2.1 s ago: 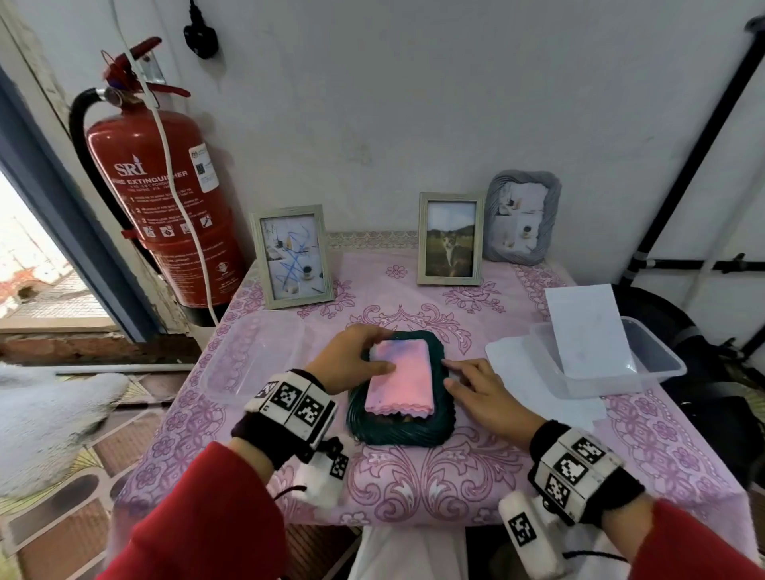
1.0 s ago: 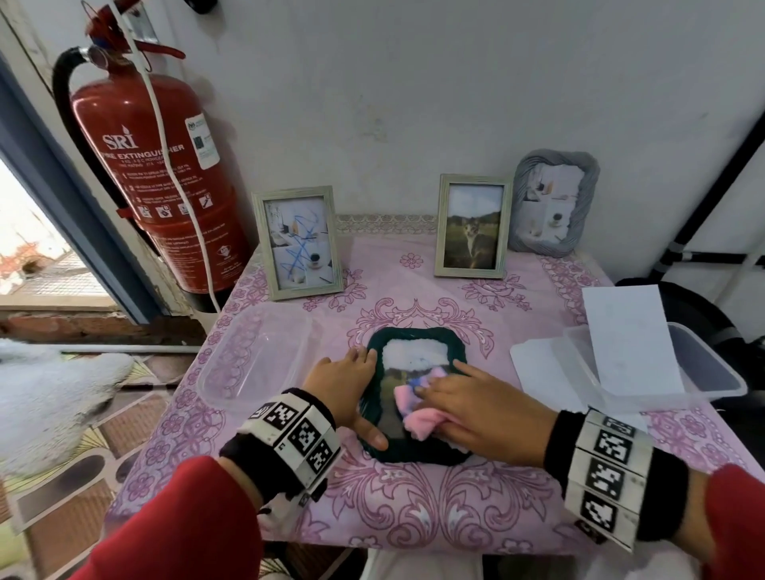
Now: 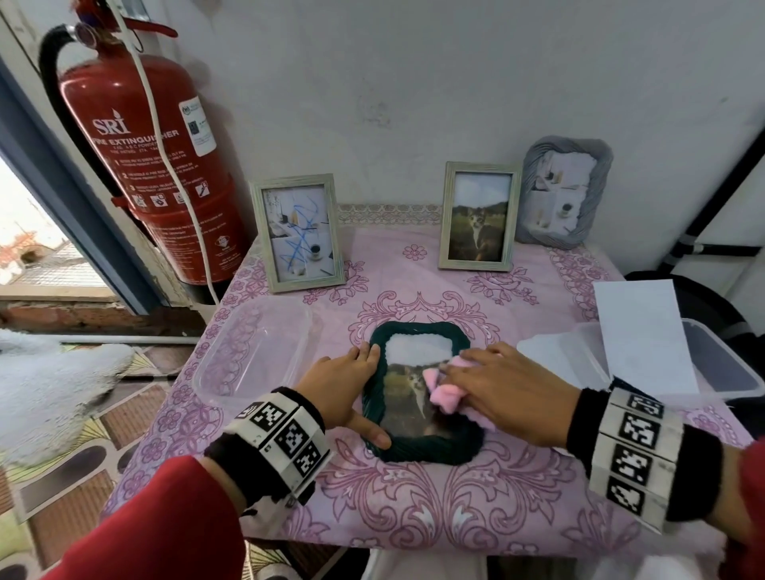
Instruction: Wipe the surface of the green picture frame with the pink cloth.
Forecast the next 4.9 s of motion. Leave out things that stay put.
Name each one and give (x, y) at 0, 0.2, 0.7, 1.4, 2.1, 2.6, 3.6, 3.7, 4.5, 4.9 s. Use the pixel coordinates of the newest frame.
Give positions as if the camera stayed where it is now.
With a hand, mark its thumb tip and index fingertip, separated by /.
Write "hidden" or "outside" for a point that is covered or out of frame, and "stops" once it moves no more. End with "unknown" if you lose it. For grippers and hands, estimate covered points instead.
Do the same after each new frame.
pink cloth: (447, 391) (430, 366) (437, 397) (440, 413) (423, 421) (421, 371) (462, 401) (464, 397) (463, 388) (318, 345)
green picture frame: (421, 392) (422, 393) (420, 392) (422, 392) (420, 390) (421, 392) (438, 418) stops
left hand: (387, 444)/(382, 339) (387, 446)/(382, 339) (387, 445)/(382, 341) (387, 443)/(382, 340) (387, 442)/(381, 340) (388, 443)/(381, 339) (426, 365)/(413, 332) (426, 363)/(412, 332) (427, 349)/(420, 302) (314, 298)/(320, 288)
right hand: (450, 391)/(436, 383) (428, 374)/(417, 360) (445, 413)/(430, 389) (447, 416)/(427, 388) (433, 425)/(411, 417) (423, 376)/(411, 354) (445, 379)/(466, 326) (450, 366)/(477, 323) (465, 335)/(469, 309) (468, 370)/(475, 339)

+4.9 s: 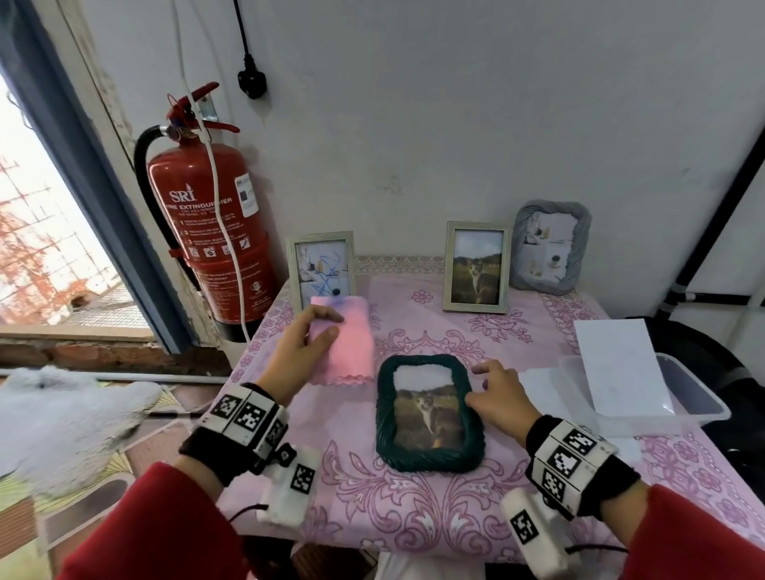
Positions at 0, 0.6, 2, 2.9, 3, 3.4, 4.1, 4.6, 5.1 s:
pink cloth: (343, 342) (282, 376) (277, 363) stops
green picture frame: (428, 411) (422, 413) (425, 407) (433, 349) (428, 343) (404, 279) (385, 179) (379, 225) (382, 238)
left hand: (336, 327)/(341, 320) (272, 362)/(304, 337) (382, 358)/(374, 331) (408, 321)/(398, 274) (403, 316)/(394, 269) (384, 265)/(376, 217) (359, 173)/(357, 133) (360, 211)/(351, 188) (361, 223)/(356, 201)
right hand: (466, 396)/(473, 370) (448, 405)/(463, 374) (453, 395)/(459, 369) (459, 340)/(472, 307) (458, 332)/(472, 300) (448, 257)/(451, 249) (420, 156)/(421, 156) (404, 202)/(405, 204) (409, 216)/(409, 216)

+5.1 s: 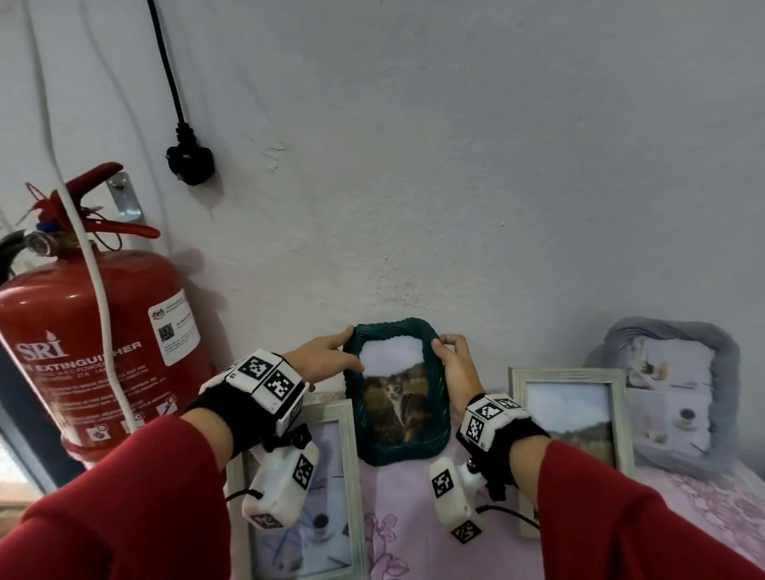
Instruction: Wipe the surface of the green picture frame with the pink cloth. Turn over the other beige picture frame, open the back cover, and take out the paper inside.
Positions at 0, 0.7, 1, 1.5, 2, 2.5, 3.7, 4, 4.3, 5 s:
beige picture frame with blue scribbles: (301, 502) (301, 502) (301, 502) (301, 502) (297, 506) (302, 507) outside outside outside outside
white paper insert with printed front: (306, 508) (306, 508) (306, 508) (306, 508) (296, 509) (301, 510) outside outside hidden hidden
left hand: (362, 364)/(352, 323) (369, 370)/(357, 327) (357, 371)/(347, 331) (302, 369)/(302, 339) (249, 438)/(237, 424) (235, 456)/(242, 432) outside unknown
right hand: (434, 342)/(434, 342) (428, 364)/(447, 334) (430, 364)/(451, 328) (391, 348)/(399, 334) (341, 477)/(351, 431) (354, 472)/(361, 433) outside outside outside outside

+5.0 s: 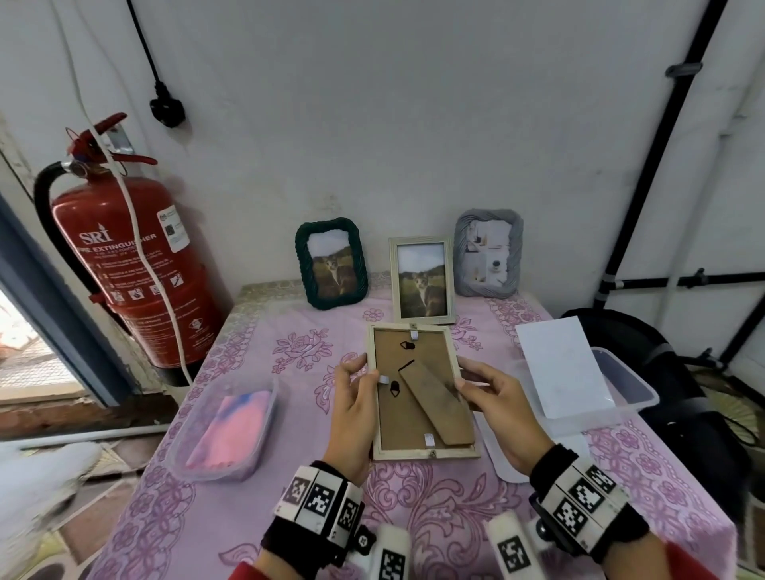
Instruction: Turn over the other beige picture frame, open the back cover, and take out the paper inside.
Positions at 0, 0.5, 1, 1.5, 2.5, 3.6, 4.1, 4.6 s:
beige picture frame with blue scribbles: (420, 391) (414, 433) stops
brown frame back cover: (420, 391) (414, 433) stops
left hand: (373, 370)/(372, 360) (380, 419)/(372, 402) (384, 425)/(366, 404) (378, 415)/(364, 404) (385, 415)/(374, 397) (411, 504)/(407, 472) (409, 505)/(399, 487) (403, 475)/(404, 463)
right hand: (458, 383)/(451, 359) (445, 425)/(444, 394) (440, 429)/(447, 397) (441, 420)/(450, 397) (441, 385)/(444, 379) (417, 382)/(414, 372) (419, 381)/(413, 375) (427, 392)/(417, 373)

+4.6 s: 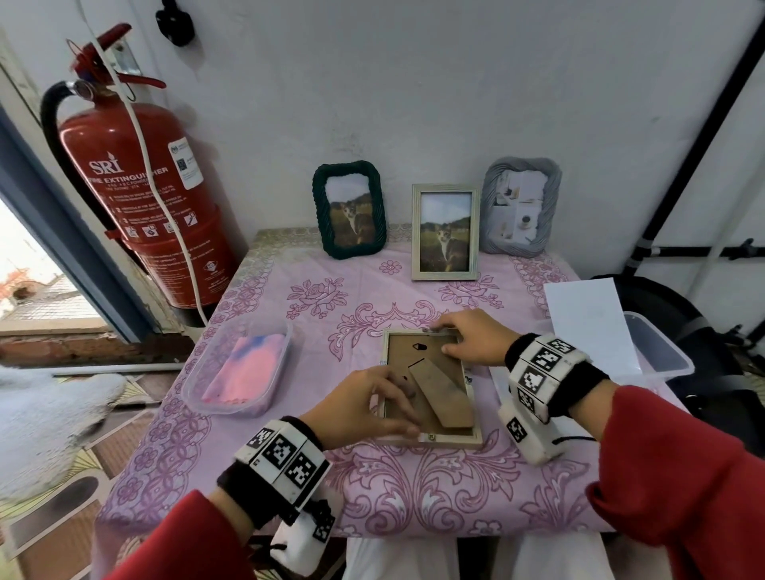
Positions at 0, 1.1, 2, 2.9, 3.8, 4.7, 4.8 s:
beige picture frame with blue scribbles: (430, 387) (430, 404) (433, 393) (438, 392) (442, 385) (445, 395) (446, 396)
brown frame back cover: (430, 385) (427, 379) (352, 369) (337, 377) stops
left hand: (416, 424)/(417, 413) (402, 383)/(386, 354) (320, 375)/(316, 347) (416, 393)/(407, 341) (427, 430)/(417, 347) (415, 378)/(397, 308) (412, 374)/(403, 332)
right hand: (444, 346)/(434, 327) (420, 372)/(424, 343) (466, 382)/(469, 348) (468, 383)/(470, 351) (465, 381)/(467, 348) (466, 382)/(469, 363) (466, 383)/(469, 364)

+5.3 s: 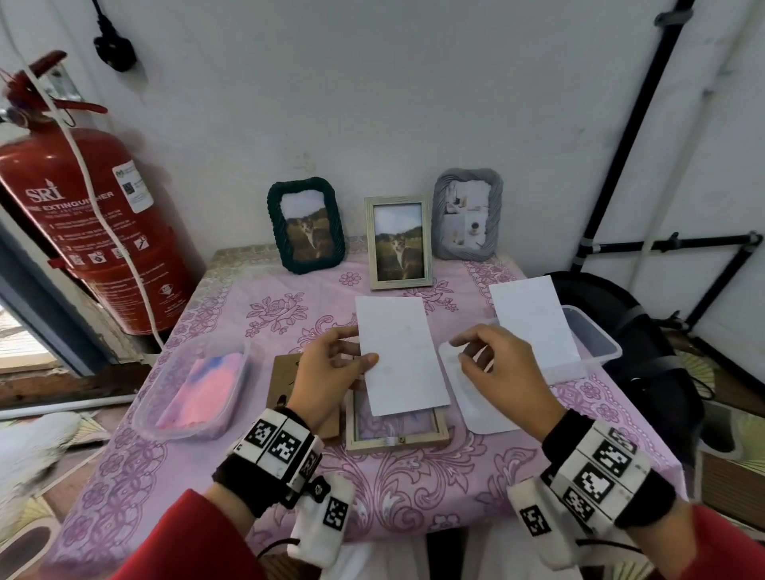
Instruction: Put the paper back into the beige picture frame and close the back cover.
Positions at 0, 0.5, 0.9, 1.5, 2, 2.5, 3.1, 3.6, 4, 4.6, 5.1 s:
white paper insert with printed front: (400, 355) (443, 365) (480, 378) (484, 403) stops
white paper sheet: (533, 321) (533, 321) (533, 321) (533, 321) (527, 322) (534, 300) (462, 274) (400, 341) (392, 367) (393, 383) (393, 388)
left hand: (374, 355)/(364, 328) (421, 361)/(415, 337) (459, 375)/(451, 351) (453, 358)/(454, 342) (492, 320)/(478, 300) (507, 300)/(497, 265) (435, 274)/(421, 247) (379, 341)/(365, 267) (370, 371)/(361, 305) (364, 386)/(359, 325) (371, 392)/(359, 338)
right hand: (462, 354)/(452, 345) (514, 377)/(499, 354) (516, 371)/(509, 361) (527, 365)/(505, 354) (553, 332)/(557, 304) (566, 300)/(572, 268) (485, 285)/(508, 218) (427, 344)/(426, 273) (418, 366)/(409, 300) (414, 378)/(408, 321) (407, 381)/(410, 327)

